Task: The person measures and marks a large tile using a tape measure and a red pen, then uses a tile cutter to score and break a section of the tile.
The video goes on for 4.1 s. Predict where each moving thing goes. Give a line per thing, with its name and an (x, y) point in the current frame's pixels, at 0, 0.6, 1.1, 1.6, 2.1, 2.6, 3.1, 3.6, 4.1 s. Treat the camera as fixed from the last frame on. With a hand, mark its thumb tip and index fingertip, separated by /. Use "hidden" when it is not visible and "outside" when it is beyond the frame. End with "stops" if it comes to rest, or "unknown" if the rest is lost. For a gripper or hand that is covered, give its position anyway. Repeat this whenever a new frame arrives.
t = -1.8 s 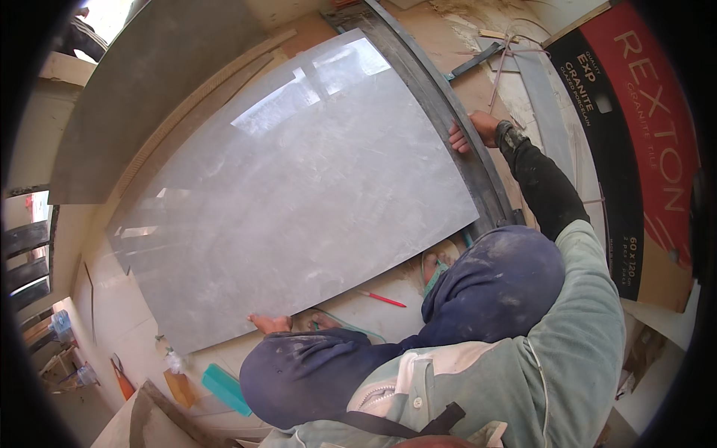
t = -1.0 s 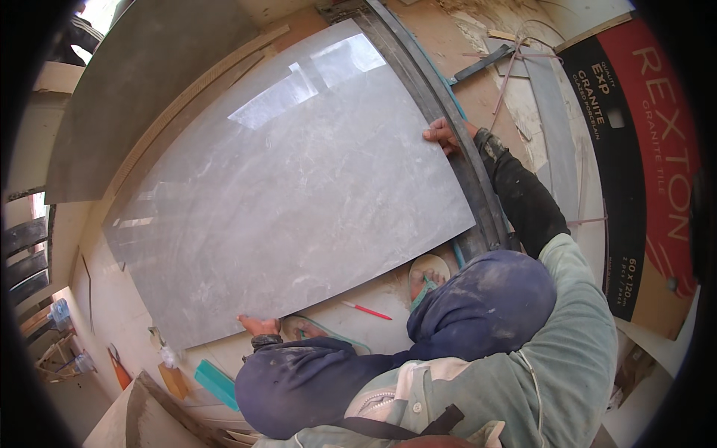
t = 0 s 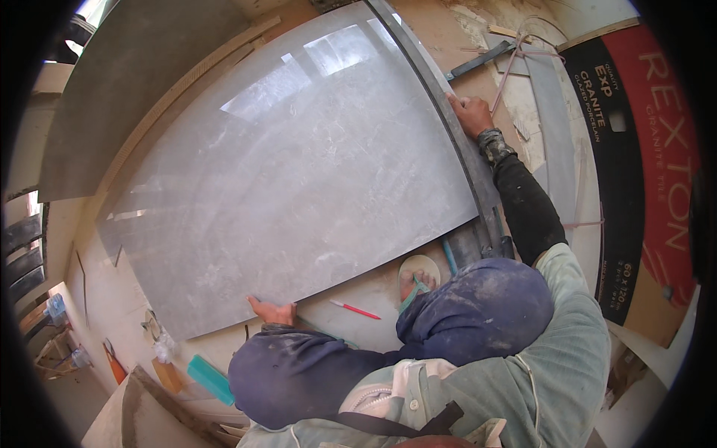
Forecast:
large grey glossy tile: (300, 170) (294, 169) (252, 209) (201, 244) (209, 229) (195, 249) (191, 261) stops
teal plastic box: (212, 380) (212, 380) (212, 380) (214, 380) (222, 371) (214, 353) (210, 328) (209, 324) hidden
left hand: (246, 295)/(264, 284) (247, 286)/(264, 273) (258, 284)/(285, 278) (222, 365)/(213, 372) (238, 384)/(222, 395) (230, 379)/(203, 381) (219, 338)/(194, 349) (218, 326)/(198, 346) (190, 301)/(187, 299)
right hand: (444, 95)/(463, 113) (447, 94)/(465, 106) (455, 48)/(471, 54) (296, 308)/(308, 307) (260, 290)/(266, 288) (253, 300)/(258, 299) (245, 309)/(250, 306) (244, 312)/(247, 308) (242, 317)/(245, 311)

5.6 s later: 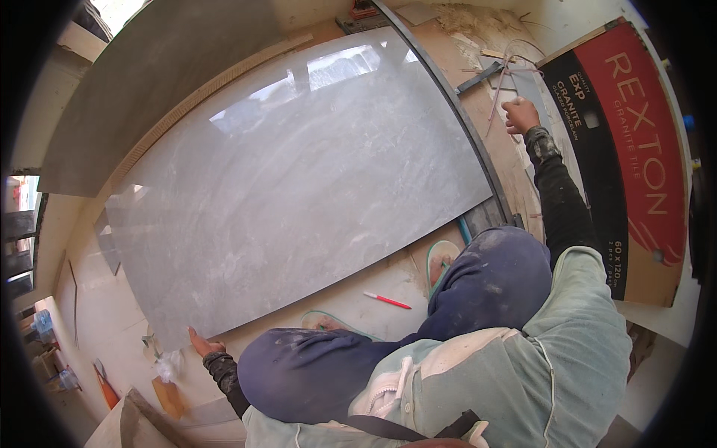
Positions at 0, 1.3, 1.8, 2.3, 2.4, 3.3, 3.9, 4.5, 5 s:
large grey glossy tile: (297, 185) (303, 180) (308, 178) (311, 172) (315, 169) (333, 181) (312, 184) (312, 176) (341, 183)
left hand: (184, 327)/(192, 330) (193, 342)/(209, 340) (232, 318)/(244, 310) (232, 317)/(244, 312) (230, 317)/(243, 312) (266, 303)/(275, 322) (224, 315)/(239, 314) (217, 312)/(230, 312) (214, 309)/(229, 311)
right hand: (493, 106)/(496, 111) (484, 172)/(490, 173) (489, 174)/(492, 175) (481, 171)/(488, 176) (480, 171)/(488, 176) (543, 272)/(539, 275) (490, 181)/(490, 177) stops

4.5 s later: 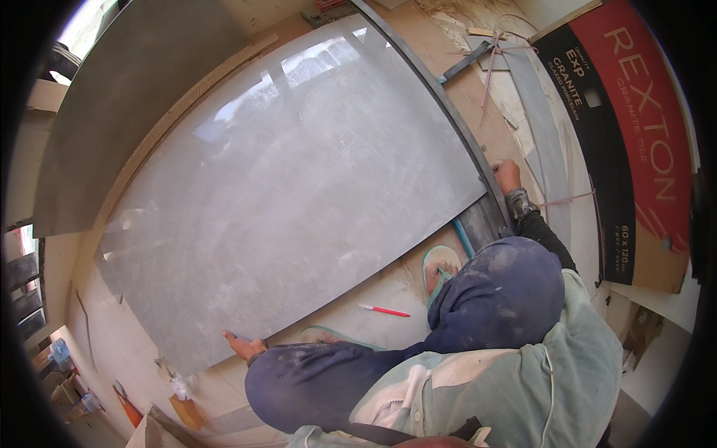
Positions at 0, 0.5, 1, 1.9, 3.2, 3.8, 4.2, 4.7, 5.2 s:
large grey glossy tile: (291, 190) (315, 196) (306, 179) (319, 196) stops
manual tile cutter with teal handle: (446, 103) (446, 103) (446, 103) (499, 200) (502, 189) (502, 188) (502, 183) (487, 125) (488, 82)
left hand: (219, 331)/(232, 327) (216, 326)/(231, 325) (217, 328)/(225, 331) (267, 287)/(246, 252) (493, 251)/(483, 233) (498, 244)/(484, 222) (497, 235)/(487, 219) (440, 134)/(439, 139) (390, 86)/(366, 58)
right hand: (484, 171)/(489, 171) (489, 172)/(491, 169) (518, 186)/(515, 178) (539, 283)/(548, 279) (546, 277)/(556, 271) (548, 274)/(558, 265) (547, 270)/(557, 259) (533, 249)/(537, 222) (519, 126)/(513, 92)

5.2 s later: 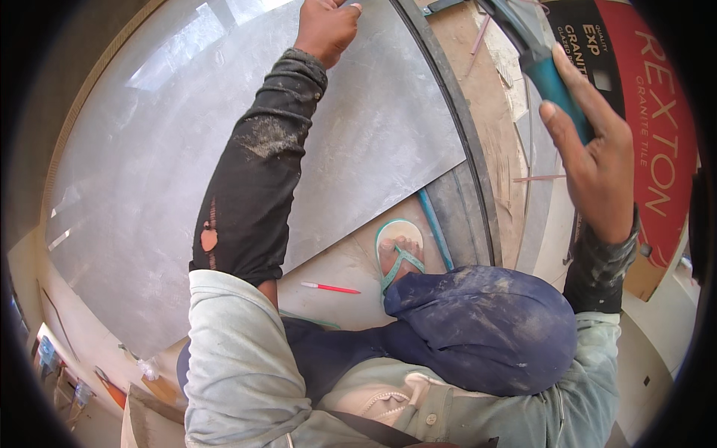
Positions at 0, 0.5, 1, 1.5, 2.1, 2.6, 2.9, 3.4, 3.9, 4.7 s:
manual tile cutter with teal handle: (493, 28) (448, 85) (453, 81) (454, 79) (488, 8) (499, 77) (496, 120) (491, 158) (489, 157) (487, 109)
left hand: (355, 10)/outside outside (320, 63)/(308, 20) (325, 61)/(312, 16) (325, 45)/(307, 8) (400, 98)/(391, 58) (431, 143)/(419, 139) (468, 206)/(449, 208) (462, 205)/(445, 212) (259, 90)/(222, 69)
right hand: (554, 104)/(554, 53) outside outside outside (558, 99)/(558, 45) (581, 279)/(599, 228) (567, 315)/(575, 291) (528, 315)/(534, 307) (517, 297)/(523, 293) (511, 270)/(516, 274)

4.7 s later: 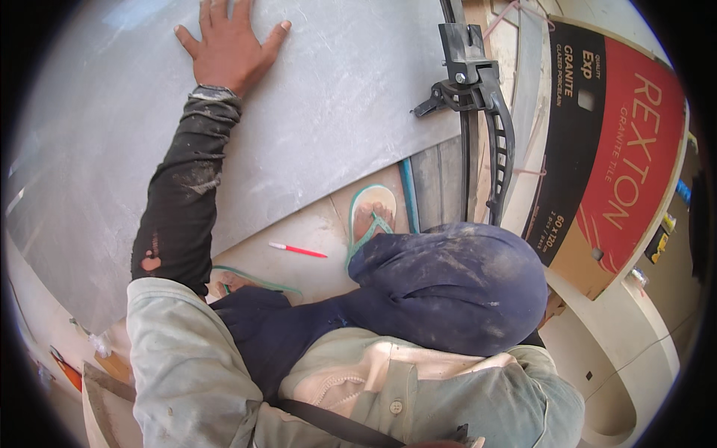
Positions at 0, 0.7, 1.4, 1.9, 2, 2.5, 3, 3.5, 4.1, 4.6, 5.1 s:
manual tile cutter with teal handle: (479, 95) outside hidden hidden hidden hidden hidden hidden hidden hidden hidden
left hand: (273, 22)/outside (295, 32)/outside unknown
right hand: (480, 245)/(483, 250) (482, 35)/(497, 66) outside outside/(532, 2) outside/(534, 4) outside/(535, 0) outside/(519, 4) outside/(520, 10) outside/(518, 16) outside/(506, 6) outside/(504, 14)

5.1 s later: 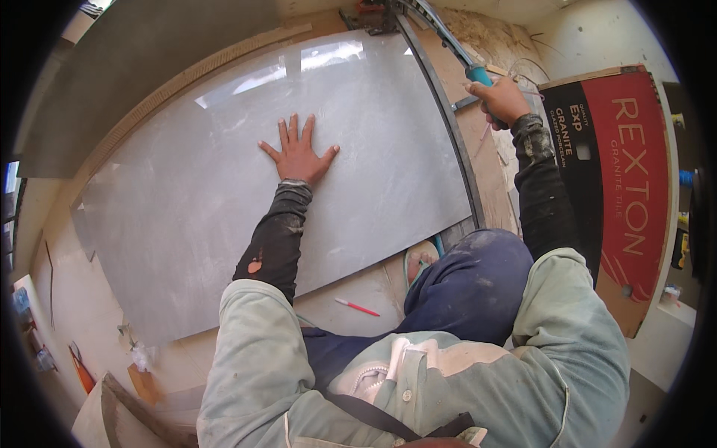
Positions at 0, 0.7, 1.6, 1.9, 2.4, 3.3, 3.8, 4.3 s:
manual tile cutter with teal handle: (443, 39) (460, 77) (478, 95) (472, 119) (466, 99) stops
narrow grey tile strip: hidden (447, 138) (447, 138) (447, 138) (441, 140) (442, 127) (473, 108) (498, 135)
left hand: (334, 152)/(309, 120) (336, 143)/(314, 112) (334, 149)/(311, 118) (326, 145)/(306, 116) (327, 187)/(303, 156) (338, 188)/(311, 152) (326, 193)/(310, 160) (215, 209)/(202, 189)
right hand: (470, 86)/(484, 106) (470, 91)/(483, 109) (525, 165)/(526, 165) (503, 176)/(494, 172) (452, 149)/(454, 153) (445, 134)/(447, 139) (498, 144)/(496, 154) (513, 171)/(513, 183)

